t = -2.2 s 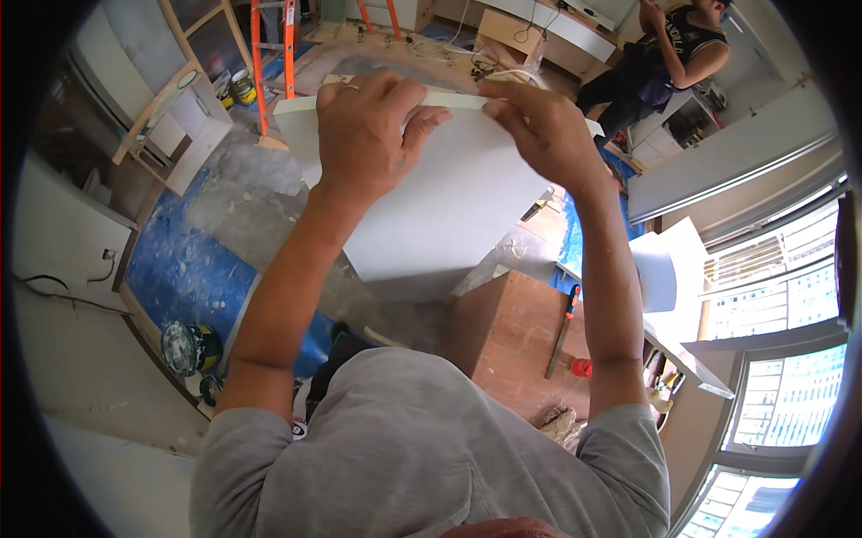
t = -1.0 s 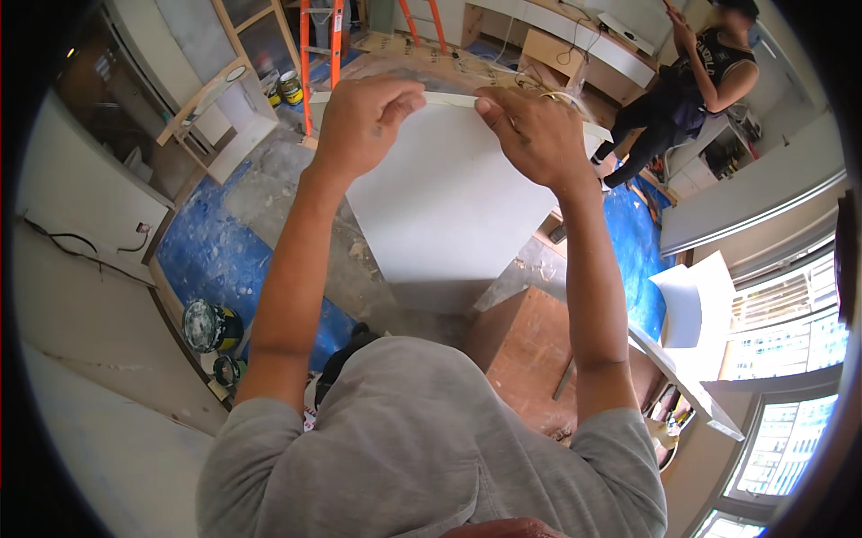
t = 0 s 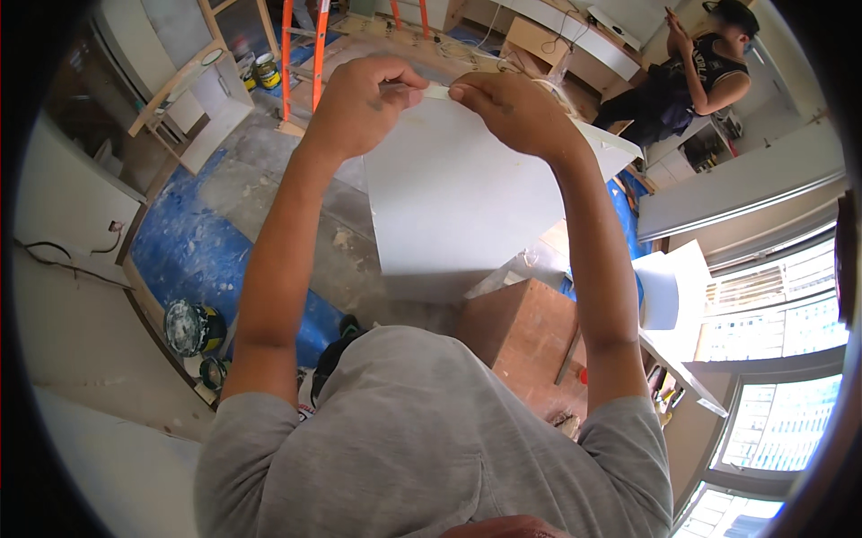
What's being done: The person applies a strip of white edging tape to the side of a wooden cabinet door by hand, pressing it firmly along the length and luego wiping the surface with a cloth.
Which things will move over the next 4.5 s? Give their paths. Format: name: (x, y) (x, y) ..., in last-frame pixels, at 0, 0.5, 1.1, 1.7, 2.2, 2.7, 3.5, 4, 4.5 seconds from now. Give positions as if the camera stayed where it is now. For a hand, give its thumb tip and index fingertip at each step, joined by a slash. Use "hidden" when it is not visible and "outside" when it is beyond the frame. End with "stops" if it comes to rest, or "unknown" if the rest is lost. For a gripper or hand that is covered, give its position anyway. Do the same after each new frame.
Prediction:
white cabinet door panel: (466, 191) (456, 186) (467, 194) (467, 208) (463, 207) (494, 201) (528, 220) (529, 224) (542, 229)
left hand: (413, 95)/(417, 84) (317, 19)/(365, 12) (461, 77)/(455, 76) (444, 123)/(449, 112) (434, 113)/(449, 102) (440, 106)/(456, 97) (563, 136)/(573, 133) (574, 144)/(563, 136) (621, 159)/(614, 149)
right hand: (458, 92)/(458, 98) (454, 104)/(468, 89) (473, 102)/(481, 101) (472, 118)/(485, 123) (475, 121)/(481, 114) (550, 130)/(545, 111) (596, 148)/(592, 147) (623, 151)/(622, 122) (618, 157)/(598, 153)

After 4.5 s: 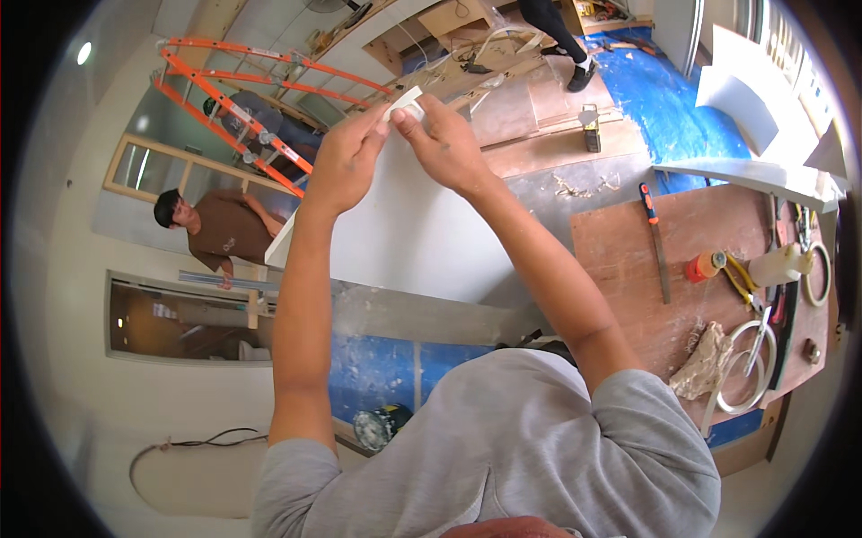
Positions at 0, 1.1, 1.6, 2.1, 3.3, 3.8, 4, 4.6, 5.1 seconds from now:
left hand: (383, 120)/(391, 109) (376, 135)/(382, 111) (395, 153)/(379, 109) (399, 152)/(382, 107) (375, 132)/(376, 123) (378, 135)/(375, 129) (372, 142)/(376, 123) (371, 149)/(359, 140) (374, 145)/(361, 143)
right hand: (392, 115)/(409, 115) (386, 115)/(408, 130) (392, 107)/(407, 124) (385, 106)/(399, 106) (390, 124)/(401, 114) (392, 129)/(404, 115) (395, 132)/(404, 116) (378, 150)/(407, 94) (392, 109)/(410, 117)

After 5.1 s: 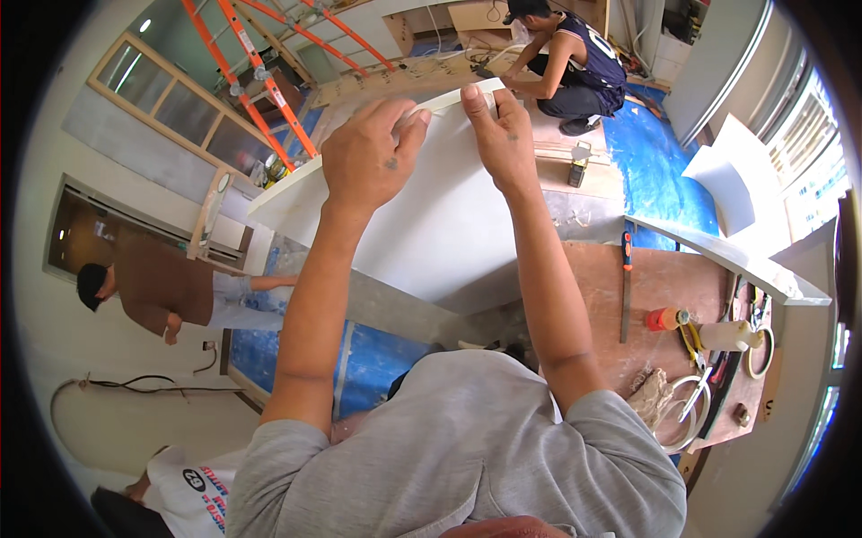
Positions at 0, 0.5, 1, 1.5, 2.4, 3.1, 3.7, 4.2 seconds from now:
white cabinet door panel: (428, 213) (418, 211) (421, 216) (399, 224) (371, 218) (360, 224) (347, 234) (359, 256)
left hand: (428, 116)/(409, 108) (403, 118)/(401, 101) (388, 123)/(384, 126) (368, 132)/(369, 119) (325, 148)/(329, 133) (299, 181)/(303, 166) (278, 199)/(276, 182) (291, 219)/(283, 195)
right hand: (461, 88)/(463, 102) (503, 80)/(473, 99) (411, 115)/(421, 106) (397, 118)/(426, 119) (361, 123)/(379, 119) (312, 167)/(331, 157) (295, 181)/(294, 164) (310, 201)/(316, 183)

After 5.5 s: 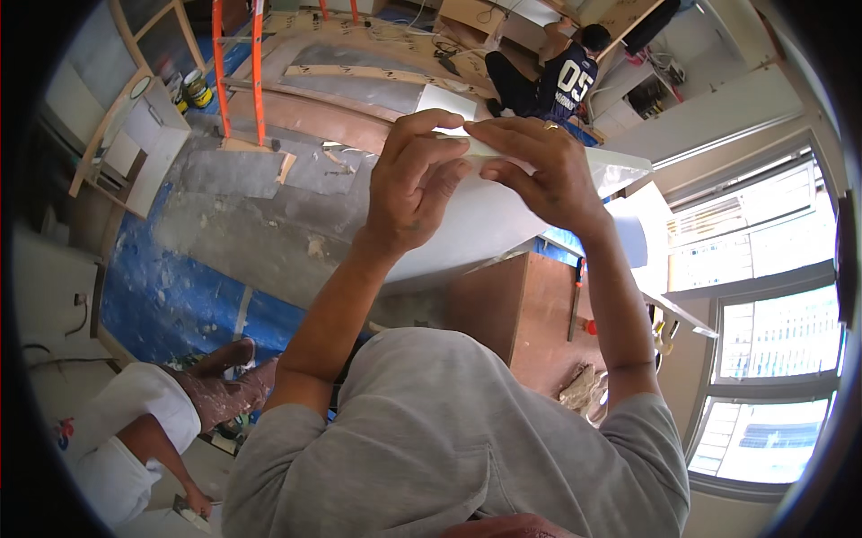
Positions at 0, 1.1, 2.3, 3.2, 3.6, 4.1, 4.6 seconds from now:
white cabinet door panel: (485, 218) (512, 235) (529, 233) (525, 226) (500, 217) (522, 195) (576, 201)
left hand: (467, 166)/(462, 148) (460, 167)/(468, 144) (492, 148)/(506, 129) (473, 141)/(502, 128) (446, 107)/(414, 112) (486, 108)/(445, 103) (602, 173)/(554, 86)
right hand: (484, 172)/(478, 129) (495, 171)/(504, 132) (525, 152)/(533, 130) (514, 160)/(514, 127) (501, 147)/(499, 111) (551, 137)/(563, 110) (630, 130)/(667, 103)

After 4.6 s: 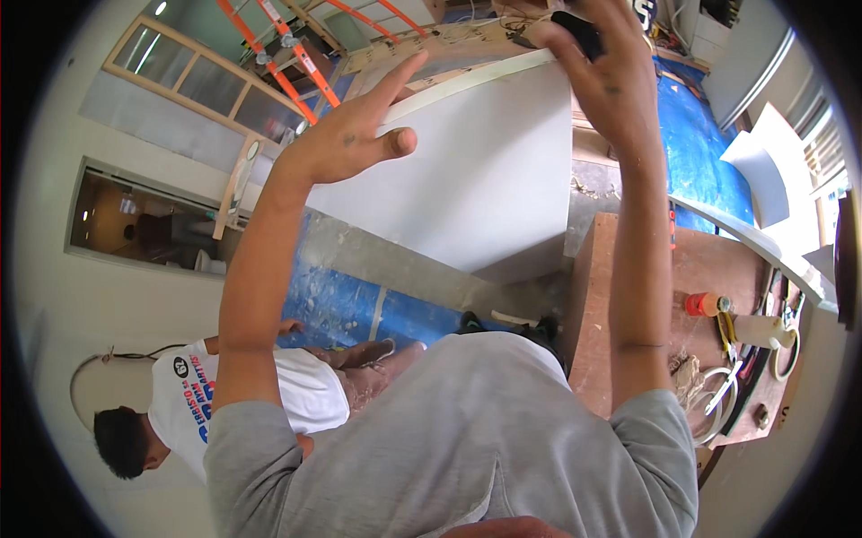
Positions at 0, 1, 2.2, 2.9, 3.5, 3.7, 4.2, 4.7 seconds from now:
white cabinet door panel: (458, 175) (472, 183) (468, 192) (468, 194) (477, 196) (480, 196) (489, 194) (459, 192)
left hand: (417, 144)/(421, 62) (462, 102)/(442, 113) (485, 11)/(499, 5) (514, 62)/(507, 36) (507, 96)/(495, 75) (508, 92)/(505, 75) (504, 106)/(529, 74) (393, 161)/(414, 117)
right hand: (511, 49)/outside (496, 90)/(532, 68) (520, 75)/(534, 82) (528, 74)/(532, 75) (535, 88)/(541, 63) (529, 77)/(532, 64) (532, 75)/(540, 71) (567, 74)/(564, 95)

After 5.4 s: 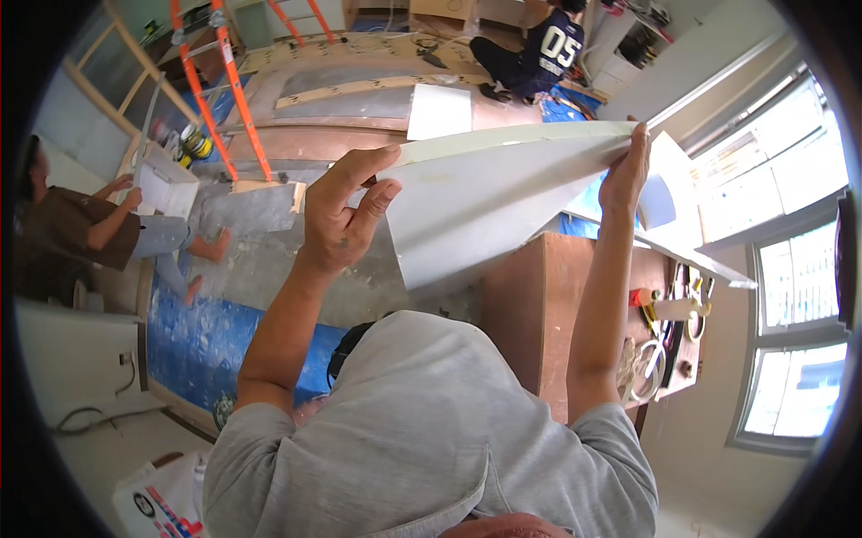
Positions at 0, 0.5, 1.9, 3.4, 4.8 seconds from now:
white cabinet door panel: (485, 199) (468, 183) (471, 196) (469, 135) (491, 189)
left hand: (398, 186)/(389, 146) (395, 190)/(390, 151) (412, 214)/(393, 174) (416, 185)/(405, 155) (410, 213)/(407, 192)
right hand: (644, 125)/(628, 117) (484, 146)/(481, 131) (603, 139)/(607, 120) (403, 141)/(420, 133) (641, 169)/(618, 181)

